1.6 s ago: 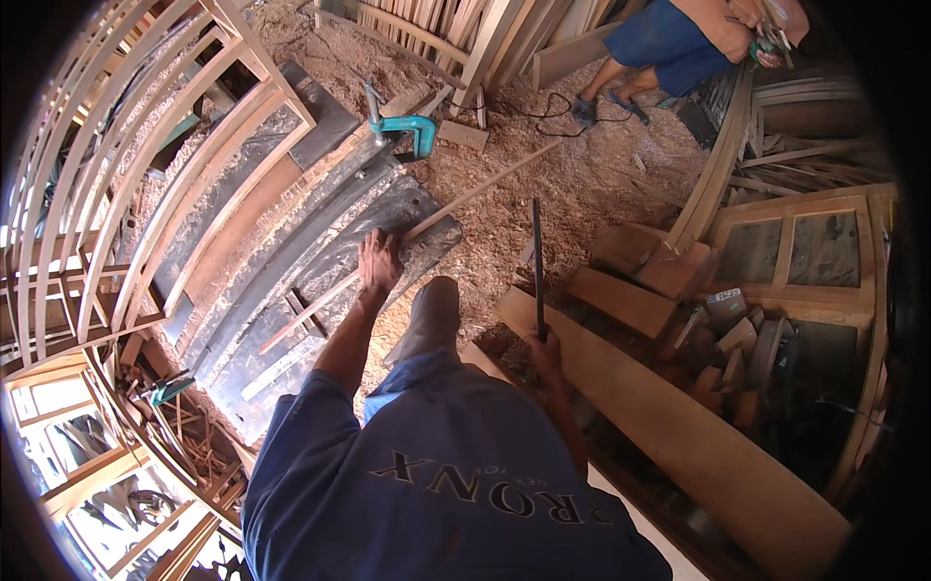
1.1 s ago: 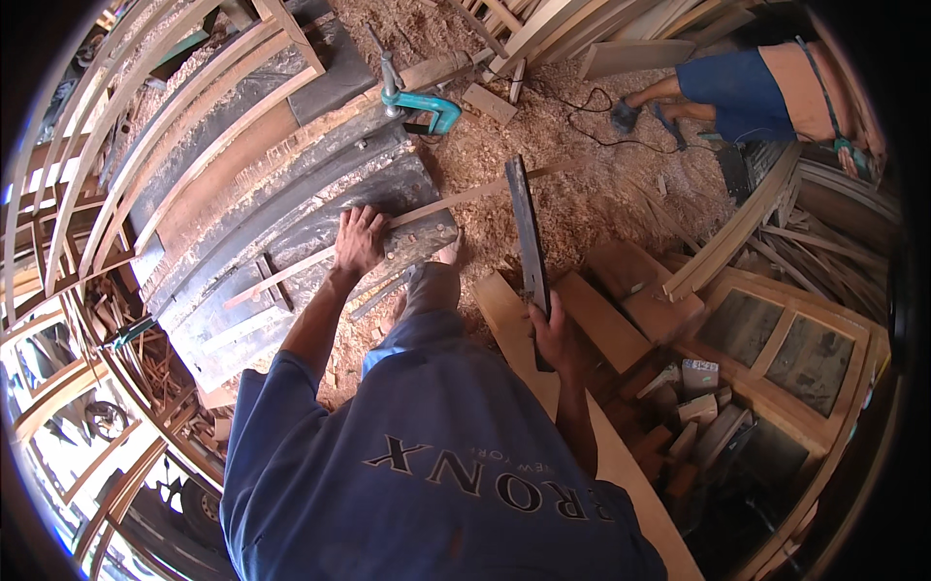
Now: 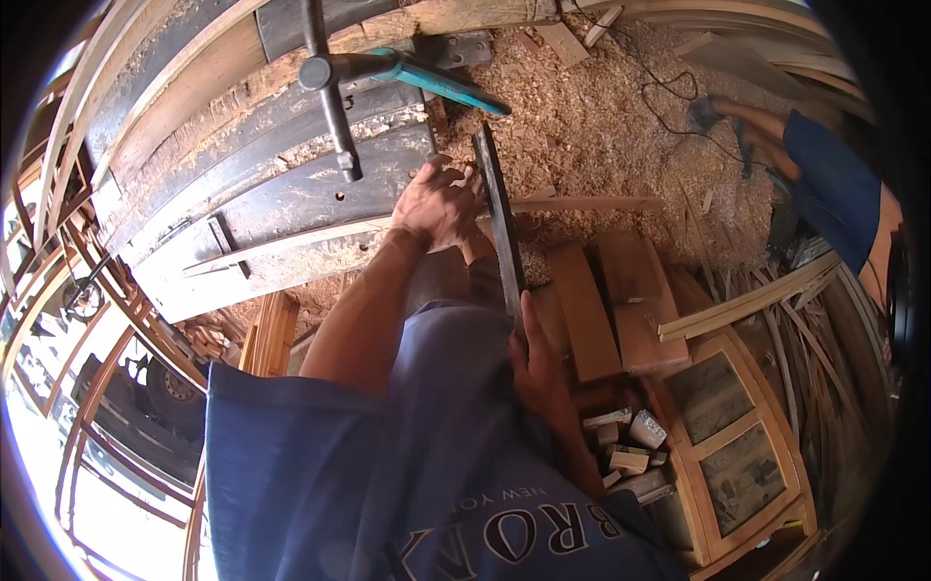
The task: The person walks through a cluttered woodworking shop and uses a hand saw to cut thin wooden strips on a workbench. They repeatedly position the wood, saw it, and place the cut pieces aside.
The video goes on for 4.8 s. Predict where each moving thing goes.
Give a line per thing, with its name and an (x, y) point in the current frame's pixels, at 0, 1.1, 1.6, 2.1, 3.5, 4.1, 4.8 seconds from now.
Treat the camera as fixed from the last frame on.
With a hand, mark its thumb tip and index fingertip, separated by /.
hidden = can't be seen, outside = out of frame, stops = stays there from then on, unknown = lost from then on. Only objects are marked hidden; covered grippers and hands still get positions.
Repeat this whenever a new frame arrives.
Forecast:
hand saw: (500, 225) (502, 243) (504, 266) (498, 222) (501, 242) (496, 215) (569, 261)
long thin wooden strip: (422, 218) (419, 207) (421, 205) (420, 201) (423, 200) (423, 200) (343, 216)
left hand: (474, 210)/(467, 202) (483, 198)/(472, 195) (477, 203)/(472, 197) (468, 203)/(463, 195) (461, 198)/(479, 192) (460, 196)/(462, 191) (469, 192)/(483, 183)
right hand: (514, 339)/(530, 291) (507, 354)/(520, 305) (509, 358)/(521, 307) (508, 339)/(520, 288) (508, 353)/(518, 303) (508, 335)/(521, 285) (543, 339)/(561, 313)

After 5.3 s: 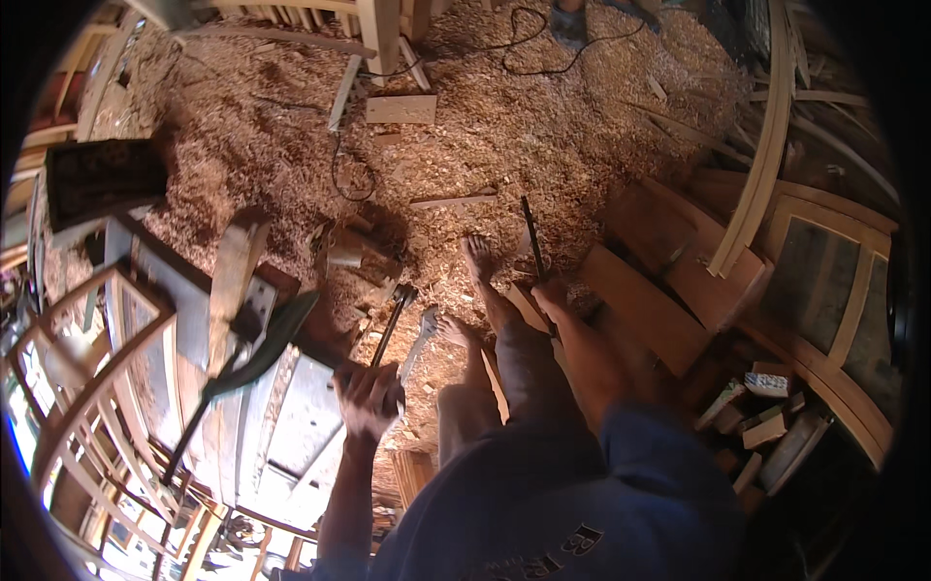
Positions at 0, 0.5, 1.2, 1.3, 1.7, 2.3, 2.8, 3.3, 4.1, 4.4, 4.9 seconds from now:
hand saw: (532, 240) (524, 175) (533, 152) (549, 132) (610, 148) (385, 255) (408, 262) (364, 267) (448, 249) (470, 235) (479, 217)
long thin wooden strip: hidden hidden hidden hidden (325, 459) (327, 452) (330, 446) (329, 441) (349, 426) (352, 419) (357, 408)
short thin wooden strip: (452, 200) (454, 205) (457, 171) (474, 185) (473, 273) (369, 380) (366, 378) (364, 380) (389, 355) (395, 343) (404, 324)
left hand: (389, 383)/(393, 368) (393, 356)/(380, 351) (413, 390)/(391, 374) (412, 392)/(392, 377) (408, 400)/(369, 384) (373, 408)/(341, 393) (363, 400)/(354, 384) (363, 393)/(354, 375) (392, 376)/(383, 355) (404, 364)/(394, 345) (408, 353)/(399, 332)
right hand: (536, 286)/(541, 285) (498, 198)/(507, 204) (515, 183)/(518, 188) (531, 181)/(535, 188) (577, 216)/(580, 223) (402, 333)/(419, 327) (406, 328)/(415, 320) (404, 335)/(418, 322) (423, 315)/(426, 309) (441, 295)/(442, 290) (458, 275)/(462, 269)

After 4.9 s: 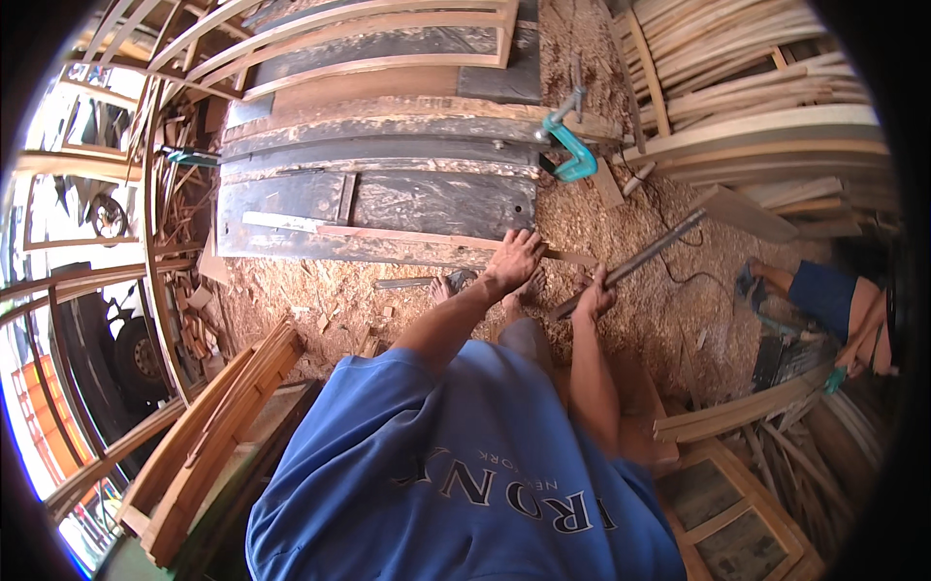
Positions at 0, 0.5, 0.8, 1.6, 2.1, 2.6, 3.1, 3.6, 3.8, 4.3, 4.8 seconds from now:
hand saw: (640, 259) (647, 268) (639, 280) (457, 251) (473, 248) (473, 253) (470, 258) (576, 281) (561, 285) (594, 298) (595, 322)
long thin wooden strip: (458, 241) (452, 240) (450, 239) (449, 243) (445, 240) (447, 240) (447, 238) (440, 237) (440, 237) (460, 239) (531, 247)
short thin wooden strip: (527, 250) (528, 248) (526, 247) (530, 251) (527, 250) (528, 250) (525, 248) (506, 246) (468, 219) (454, 185) (454, 185)
left hand: (536, 259)/(541, 246) (529, 259)/(526, 229) (417, 248)/(413, 226) (444, 240)/(435, 235) (455, 240)/(441, 235) (458, 240)/(445, 235) (455, 241)/(446, 235) (487, 245)/(481, 218) (493, 236)/(502, 224) (436, 243)/(440, 229) (518, 255)/(527, 246)
right hand: (601, 265)/(596, 267) (613, 281)/(606, 284) (597, 308)/(591, 312) (443, 312)/(453, 316) (450, 312)/(456, 322) (451, 312)/(455, 323) (455, 318)/(460, 325) (512, 334)/(502, 348) (520, 342)/(513, 357) (547, 343)/(535, 350) (570, 370)/(566, 376)

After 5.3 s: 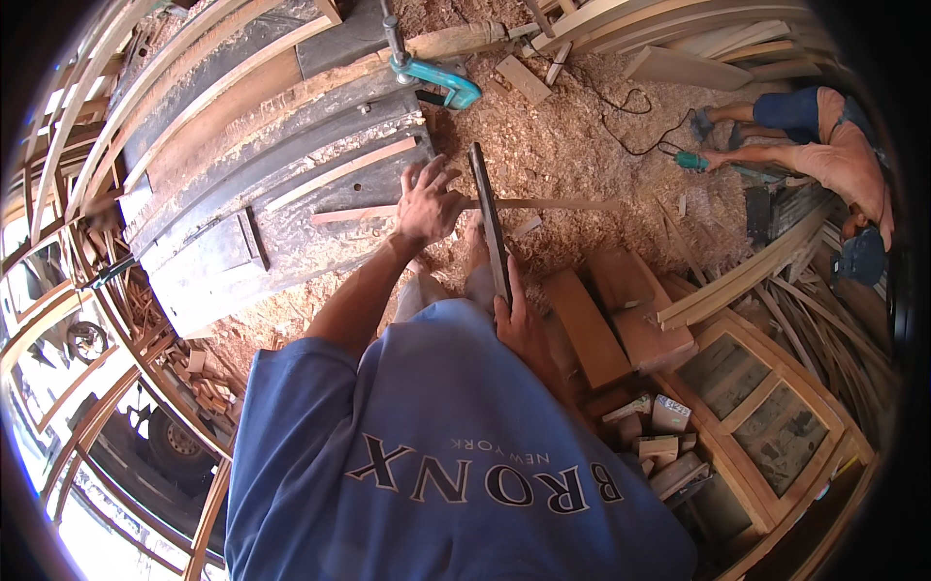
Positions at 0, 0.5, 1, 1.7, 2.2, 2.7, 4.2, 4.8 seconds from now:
hand saw: (490, 225) (484, 238) (488, 247) (489, 245) (480, 212) (478, 209) (468, 198) (471, 221)
left hand: (467, 202)/(461, 198) (471, 200)/(461, 199) (471, 201)/(464, 196) (471, 200)/(463, 192) (468, 204)/(462, 187) (467, 204)/(461, 186) (448, 207)/(448, 191) (451, 212)/(449, 193)
right hand: (499, 302)/(512, 263) (490, 321)/(502, 279) (491, 328)/(501, 283) (501, 316)/(508, 268) (500, 302)/(507, 250) (501, 298)/(507, 246) (484, 273)/(490, 226) (492, 307)/(498, 249)

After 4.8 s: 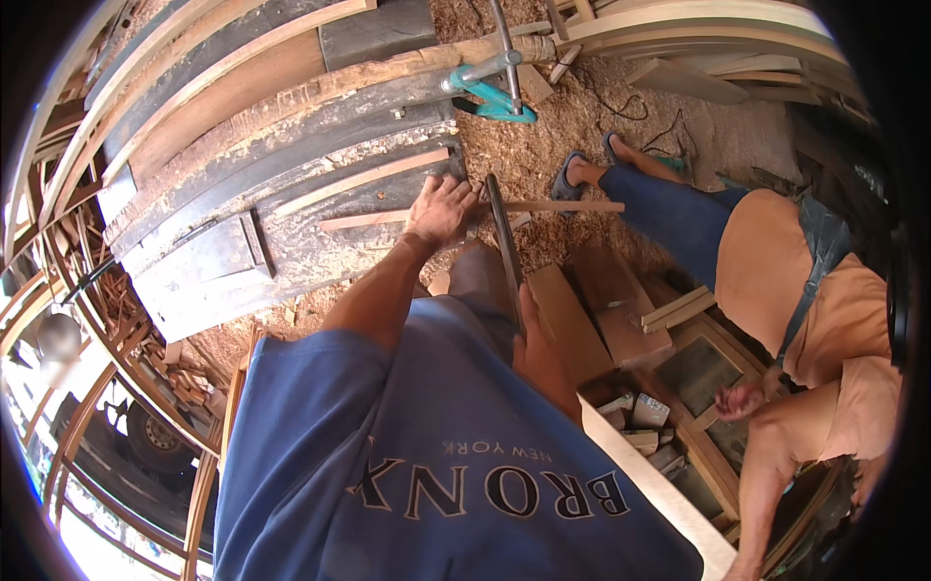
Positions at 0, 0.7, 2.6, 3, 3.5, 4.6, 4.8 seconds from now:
hand saw: (505, 244) (502, 245) (517, 281) (539, 293) (575, 248) (301, 236) (301, 236)
short thin wooden strip: hidden hidden (480, 148) (467, 151) (532, 158) (330, 369) (323, 371)
left hand: (468, 221)/(468, 202) (467, 216)/(473, 195) (477, 181)/(471, 181) (469, 149)/(461, 147) (523, 177)/(520, 162) (347, 379)/(344, 359) (343, 379)/(345, 363)
right hand: (521, 329)/(530, 275) (511, 333)/(524, 280) (510, 326)/(521, 323) (526, 326)/(529, 327) (560, 289)/(556, 286) (379, 218)/(352, 203) (337, 266)/(317, 246)

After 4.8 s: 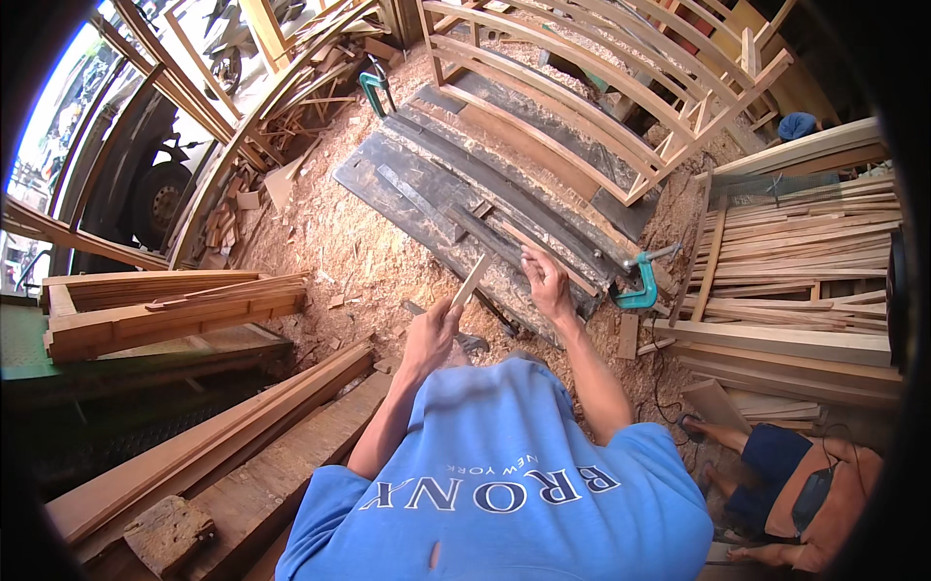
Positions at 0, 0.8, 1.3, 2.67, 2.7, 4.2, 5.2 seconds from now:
short thin wooden strip: (550, 259) (550, 259) (550, 259) (545, 180) (545, 164) (529, 144) (688, 93)
short thin wooden strip: (468, 285) (435, 342) (387, 303) (551, 182) (550, 167) (534, 144) (699, 116)
left hand: (458, 307)/(457, 309) (443, 343)/(439, 345) (382, 294)/(385, 290) (436, 393)/(430, 392) (435, 390)/(429, 389) (366, 279)/(367, 279) (372, 262)/(373, 262)
right hand: (521, 268)/(522, 251) (488, 329)/(494, 330) (477, 350)/(483, 335) (568, 235)/(570, 232) (565, 225)/(567, 222) (499, 176)/(489, 182) (618, 124)/(604, 125)

